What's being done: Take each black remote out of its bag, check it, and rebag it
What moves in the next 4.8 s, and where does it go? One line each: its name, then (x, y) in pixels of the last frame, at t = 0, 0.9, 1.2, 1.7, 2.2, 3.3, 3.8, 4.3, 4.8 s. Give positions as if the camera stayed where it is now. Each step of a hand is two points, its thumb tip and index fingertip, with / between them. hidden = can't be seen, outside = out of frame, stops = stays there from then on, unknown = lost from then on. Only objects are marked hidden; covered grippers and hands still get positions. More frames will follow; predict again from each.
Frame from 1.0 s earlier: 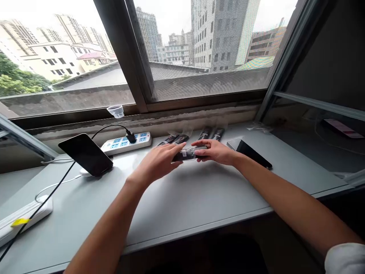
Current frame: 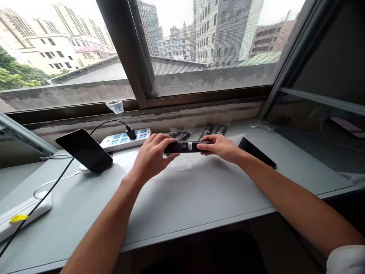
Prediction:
black remote control: (186, 147) (178, 149) (170, 149) (167, 149) (166, 150) (171, 149) stops
black battery cover: (201, 146) (196, 145) (192, 141) (190, 142) (197, 146) (204, 144) (198, 146) (198, 145) (202, 146)
left hand: (180, 154)/(179, 141) (174, 154)/(175, 145) (169, 153)/(170, 144) (166, 153)/(167, 146) (164, 153)/(165, 145) (169, 154)/(170, 145) stops
right hand: (197, 147)/(198, 146) (199, 146)/(200, 142) (201, 144)/(202, 144) (190, 154)/(191, 148) (201, 152)/(195, 138) (201, 147)/(194, 140) (199, 153)/(193, 141) (200, 152)/(193, 141) (201, 149)/(194, 144)

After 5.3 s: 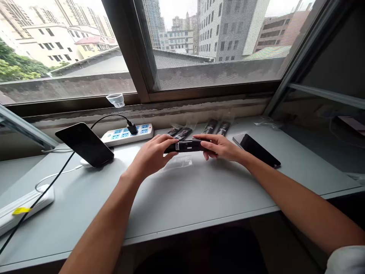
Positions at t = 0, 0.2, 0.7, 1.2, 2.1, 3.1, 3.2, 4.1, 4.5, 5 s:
black remote control: (181, 146) (186, 150) (191, 151) (207, 135) (207, 134) (193, 146) (193, 146) (182, 177) (196, 171) (193, 149)
clear plastic bag: (178, 164) (178, 164) (179, 162) (179, 161) (181, 156) (177, 189) (180, 189) (182, 176) (196, 171) (194, 146)
black battery cover: (195, 143) (195, 149) (200, 152) hidden hidden hidden hidden hidden hidden hidden
left hand: (177, 152)/(179, 142) (181, 154)/(185, 145) (188, 158)/(193, 148) (184, 169)/(183, 152) (189, 163)/(188, 144) (191, 147)/(187, 151) (191, 147)/(187, 151) (186, 139)/(183, 131) (182, 155)/(194, 149) (191, 164)/(200, 141)
right hand: (201, 144)/(193, 138) (198, 149)/(190, 145) (197, 152)/(195, 151) (204, 140)/(205, 130) (206, 131)/(219, 114) (197, 147)/(203, 119) (197, 146)/(204, 118) (193, 154)/(185, 145) (198, 147)/(194, 146) (198, 143)/(199, 139)

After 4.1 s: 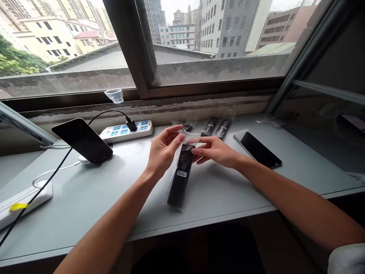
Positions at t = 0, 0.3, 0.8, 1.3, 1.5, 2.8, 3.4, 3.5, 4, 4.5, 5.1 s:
black remote control: (181, 175) (196, 169) (194, 146) (204, 130) (204, 130) (203, 127) stops
clear plastic bag: (181, 174) (195, 169) (194, 143) (203, 130) (203, 130) (203, 127) stops
black remote control: (185, 129) (185, 129) (185, 129) (185, 129) (185, 129) (184, 128) (186, 141) (188, 145) (219, 145) (200, 148) (193, 146)
clear plastic bag: (185, 129) (185, 129) (185, 129) (185, 129) (185, 129) (182, 127) (180, 140) (183, 145) (181, 156) (167, 163) (167, 163)
left hand: (186, 136)/(182, 128) (182, 153)/(194, 147) (190, 162)/(200, 138) unknown
right hand: (193, 152)/(185, 143) (198, 145)/(194, 144) (198, 140)/(199, 136) (203, 135)/(201, 129) (204, 135)/(201, 130) (204, 127)/(197, 133) (199, 139)/(195, 142) (200, 140)/(194, 142) (209, 122)/(211, 127) (200, 146)/(197, 146) (196, 145)/(194, 143)

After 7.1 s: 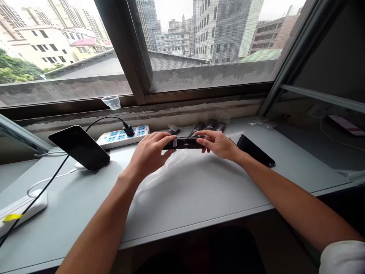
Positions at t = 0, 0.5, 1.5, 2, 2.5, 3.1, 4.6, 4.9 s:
black remote control: (180, 142) (187, 149) (202, 135) (193, 142) (182, 194) (188, 176) (187, 132) (187, 131)
clear plastic bag: (167, 166) (168, 169) (170, 175) (181, 191) (182, 190) (188, 175) (186, 132) (187, 131)
black battery cover: (193, 141) (196, 151) hidden hidden hidden hidden hidden hidden
black remote control: (172, 132) (172, 132) (172, 132) (172, 132) (172, 132) (172, 132) (172, 132) (166, 136)
clear plastic bag: (172, 132) (172, 132) (172, 132) (172, 132) (172, 132) (172, 132) (172, 132) (166, 136)
left hand: (173, 149)/(176, 138) (184, 156)/(190, 144) (191, 164)/(188, 147) (188, 148)/(186, 151) (188, 144)/(184, 149) (179, 153)/(187, 142) (188, 137)/(190, 126) (169, 142)/(162, 132)
right hand: (197, 141)/(193, 137) (193, 147)/(200, 149) (198, 137)/(217, 118) (194, 147)/(203, 120) (190, 148)/(188, 146) (194, 148)/(187, 149) (198, 137)/(196, 134) (198, 137)/(196, 135)

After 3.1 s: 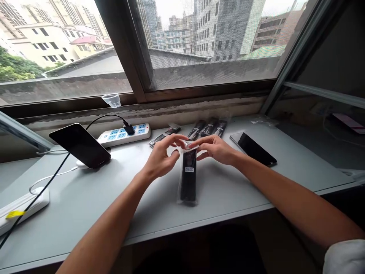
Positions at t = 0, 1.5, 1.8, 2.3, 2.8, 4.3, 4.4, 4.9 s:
black remote control: (189, 174) (187, 130) stops
clear plastic bag: (189, 173) (187, 130) stops
black remote control: (165, 135) (165, 135) (167, 134) (161, 139) (173, 128) (199, 151) (190, 142) (187, 147)
clear plastic bag: (165, 135) (165, 135) (167, 134) (161, 140) (171, 130) (139, 156) stops
left hand: (179, 151)/(188, 140) (188, 135)/(191, 124) (170, 140)/(163, 131) (156, 148)/(152, 135) unknown
right hand: (195, 146)/(188, 147) (199, 135)/(197, 132) (199, 135)/(197, 133) (198, 138)/(195, 137) (199, 129)/(191, 137) (195, 147)/(191, 147) (197, 145)/(196, 145) (195, 149)/(192, 143)

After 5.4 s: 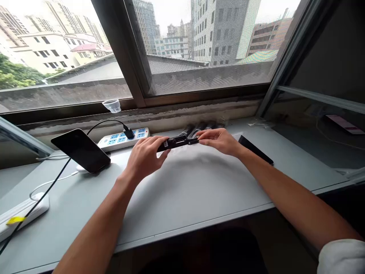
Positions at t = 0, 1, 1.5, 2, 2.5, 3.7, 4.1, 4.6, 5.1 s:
black remote control: (170, 143) (170, 145) (177, 148) (186, 155) (203, 137) (204, 140) (200, 139) (195, 147) (192, 150)
clear plastic bag: (140, 160) (140, 160) (140, 160) (140, 160) (171, 154) (179, 158) (179, 160) (166, 183) (178, 197)
black battery cover: (193, 141) (197, 140) (192, 144) (196, 156) hidden hidden hidden hidden hidden
left hand: (170, 149)/(171, 139) (169, 151)/(170, 141) (176, 154)/(178, 145) (188, 163)/(191, 152) (173, 159)/(171, 144) (185, 162)/(184, 151) (188, 161)/(187, 151) (188, 154)/(186, 151) (188, 154)/(186, 158)
right hand: (200, 143)/(198, 142) (201, 147)/(196, 132) (197, 141)/(195, 145) (192, 156)/(195, 153) (201, 137)/(214, 116) (202, 139)/(215, 116) (197, 139)/(216, 118) (192, 156)/(212, 124) (192, 154)/(197, 125)

